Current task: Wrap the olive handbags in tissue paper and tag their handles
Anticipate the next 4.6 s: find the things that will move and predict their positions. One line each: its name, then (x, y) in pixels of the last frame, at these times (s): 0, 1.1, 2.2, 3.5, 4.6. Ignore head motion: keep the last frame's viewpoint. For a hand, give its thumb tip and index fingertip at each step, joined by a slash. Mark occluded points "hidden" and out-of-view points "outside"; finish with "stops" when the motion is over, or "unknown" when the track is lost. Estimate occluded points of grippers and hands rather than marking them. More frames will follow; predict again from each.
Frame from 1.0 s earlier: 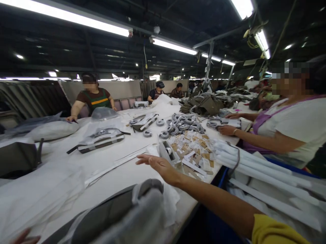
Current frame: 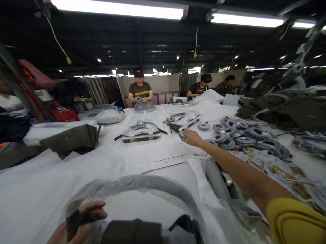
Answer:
coiled strap in clear wrap: (182, 135) outside (115, 209) (126, 242) (138, 228)
beige cardboard tag strip: hidden hidden (271, 220) outside hidden
right hand: (183, 139)/(184, 136) outside (288, 242)/(281, 231) unknown

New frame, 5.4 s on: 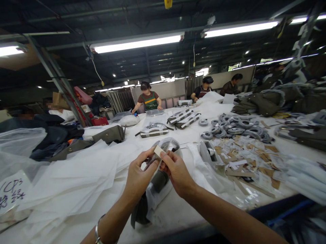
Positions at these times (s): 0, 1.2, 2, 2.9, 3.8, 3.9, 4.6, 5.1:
olive handbag wrapped in tissue paper: (157, 183) (162, 184) (165, 181) (161, 177) (157, 183) (157, 183) (160, 185) (157, 184)
coiled strap in clear wrap: (154, 156) hidden (155, 150) (151, 150) (151, 155) (151, 155) (155, 161) (153, 158)
beige cardboard tag strip: (159, 152) (160, 156) (154, 153) (151, 152) (157, 157) (157, 158) (159, 160) (158, 157)
left hand: (158, 159)/(157, 151) (156, 165)/(160, 155) (157, 156)/(152, 150) (154, 155)/(148, 149) (157, 164)/(155, 156) stops

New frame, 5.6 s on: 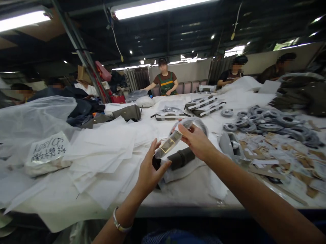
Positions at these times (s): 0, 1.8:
olive handbag wrapped in tissue paper: (178, 156) (201, 155)
left hand: (168, 161)/(155, 140) (212, 143)/(209, 136)
right hand: (179, 124)/(177, 121) (288, 121)/(285, 122)

